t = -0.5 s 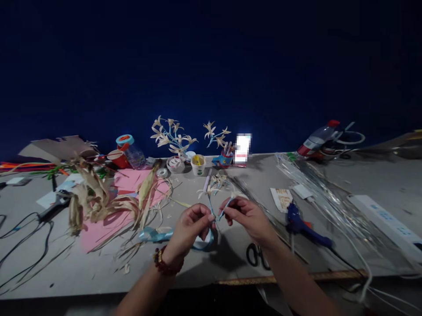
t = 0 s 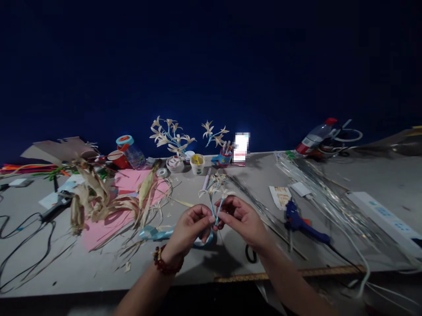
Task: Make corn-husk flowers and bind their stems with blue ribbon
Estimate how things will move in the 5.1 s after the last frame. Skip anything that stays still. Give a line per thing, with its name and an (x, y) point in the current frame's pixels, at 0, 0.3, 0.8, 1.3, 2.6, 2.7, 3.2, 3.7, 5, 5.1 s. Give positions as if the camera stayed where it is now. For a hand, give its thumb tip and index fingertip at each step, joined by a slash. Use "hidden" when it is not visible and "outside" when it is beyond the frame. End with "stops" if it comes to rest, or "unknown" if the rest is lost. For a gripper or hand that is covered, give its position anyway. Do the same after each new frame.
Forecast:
corn-husk flower with blue stem: (224, 197) (227, 199) (228, 200) (232, 196) (231, 197) (230, 205) (232, 203) (234, 208) (223, 198) (222, 198)
left hand: (215, 216)/(210, 220) (216, 216)/(210, 219) (216, 217)/(210, 220) (215, 215)/(211, 216) (214, 216)/(208, 220) (214, 216)/(209, 219) (215, 211)/(211, 215) (218, 214)/(213, 217) (211, 207)/(210, 207) (211, 207)/(209, 207)

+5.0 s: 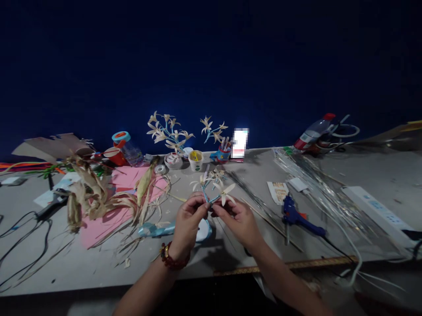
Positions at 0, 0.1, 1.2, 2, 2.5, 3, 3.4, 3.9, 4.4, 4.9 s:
corn-husk flower with blue stem: (203, 188) (203, 188) (201, 195) (202, 197) (200, 199) (201, 200) (202, 196) (202, 197) (201, 197) (201, 201)
corn-husk flower with blue stem: (222, 194) (221, 194) (232, 198) (234, 202) (230, 199) (233, 201) (236, 201) (231, 193) (234, 198) (234, 205)
light blue satin ribbon: (165, 230) (165, 230) (192, 240) (192, 240) (193, 241) (195, 243) (200, 237) (168, 230) (190, 245) (190, 244)
left hand: (210, 203)/(209, 203) (210, 203)/(208, 204) (212, 210)/(210, 211) (213, 212)/(211, 215) (214, 217)/(217, 212) (216, 219)/(217, 212) (216, 214)/(211, 213) (212, 216)/(213, 220) (213, 211)/(211, 206) (215, 215)/(215, 218)
right hand: (215, 207)/(211, 208) (214, 207)/(211, 208) (216, 211)/(215, 215) (216, 213)/(217, 217) (215, 216)/(215, 222) (217, 216)/(220, 223) (218, 212)/(218, 216) (217, 212)/(219, 216) (217, 213)/(219, 215) (218, 218)/(220, 218)

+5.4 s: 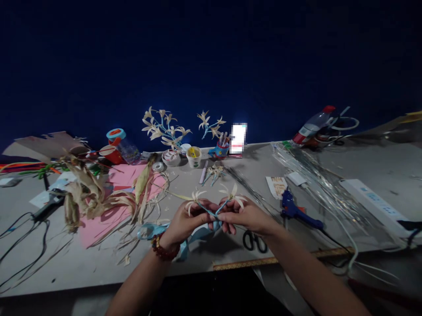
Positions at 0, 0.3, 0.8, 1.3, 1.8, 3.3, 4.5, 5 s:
corn-husk flower with blue stem: (229, 198) (231, 207) (224, 206) (219, 206) (223, 208) (221, 199) (221, 195) (214, 190)
light blue satin ribbon: (191, 239) (186, 243) (189, 240) (189, 241) (189, 242) (191, 242) (174, 227) (175, 227)
left hand: (215, 217)/(217, 213) (214, 223)/(214, 217) (213, 227)/(214, 218) (216, 224)/(215, 220) (217, 227)/(216, 218) (219, 219)/(215, 213) (220, 208)/(216, 207) (217, 206)/(214, 208)
right hand: (216, 218)/(218, 220) (218, 223)/(218, 224) (217, 225)/(220, 228) (220, 224)/(225, 227) (222, 223)/(225, 227) (221, 216)/(223, 218) (224, 215)/(223, 220) (224, 215)/(223, 222)

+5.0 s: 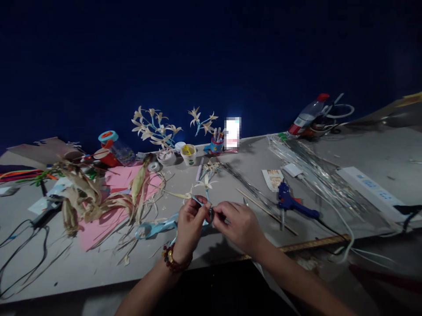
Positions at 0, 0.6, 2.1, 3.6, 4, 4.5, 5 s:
corn-husk flower with blue stem: (206, 187) (216, 190) (219, 193) (207, 195) (202, 195) (204, 194) (205, 194)
blue hot glue gun: (290, 203) (290, 203) (290, 203) (290, 203) (290, 203) (289, 200) (282, 206)
left hand: (210, 203)/(207, 204) (209, 211)/(210, 206) (213, 214)/(213, 209) (209, 206)/(207, 207) (205, 206)/(203, 208) (208, 206)/(204, 207) (209, 205)/(206, 208)
right hand: (217, 211)/(217, 218) (219, 212)/(218, 216) (222, 215)/(220, 219) (215, 213)/(213, 215) (272, 192)/(270, 186) (300, 210)/(291, 197) unknown

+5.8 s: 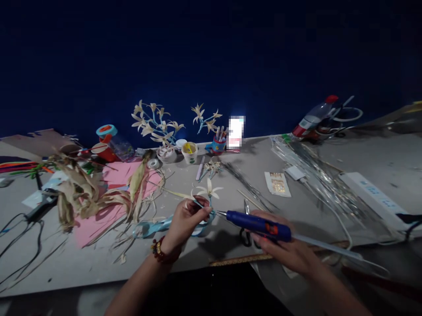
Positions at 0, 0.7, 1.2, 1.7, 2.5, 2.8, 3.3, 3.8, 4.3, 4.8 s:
blue hot glue gun: (261, 226) (257, 228) (257, 228) (257, 227) (260, 229) (269, 221) (307, 207) (300, 206) (292, 205) (292, 205)
right hand: (256, 235)/(248, 217) (252, 234)/(248, 231) (251, 233)/(249, 232) (253, 234)/(251, 232) (254, 236)/(257, 238) (263, 226)/(262, 219) (307, 215)/(304, 205) unknown

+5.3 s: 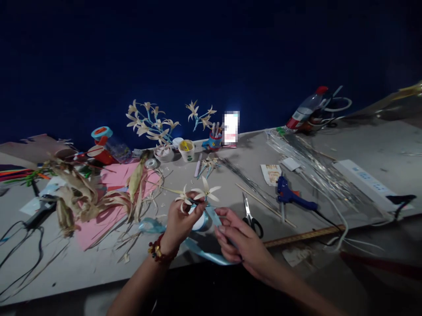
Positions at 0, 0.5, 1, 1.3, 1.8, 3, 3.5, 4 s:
light blue satin ribbon: (201, 253) (214, 232) (225, 239) (227, 235) (227, 238) stops
left hand: (204, 204)/(204, 203) (207, 203)/(207, 203) (209, 208)/(207, 211) (210, 210)/(207, 213) (212, 212)/(209, 214) (211, 212)/(205, 214) (210, 212)/(206, 212) (210, 213)/(207, 211)
right hand: (217, 225)/(213, 217) (227, 216)/(222, 216) (225, 208)/(221, 204) (223, 206)/(225, 208) (222, 208)/(224, 209) (219, 213)/(218, 211) (218, 208)/(220, 207) (217, 214)/(217, 206)

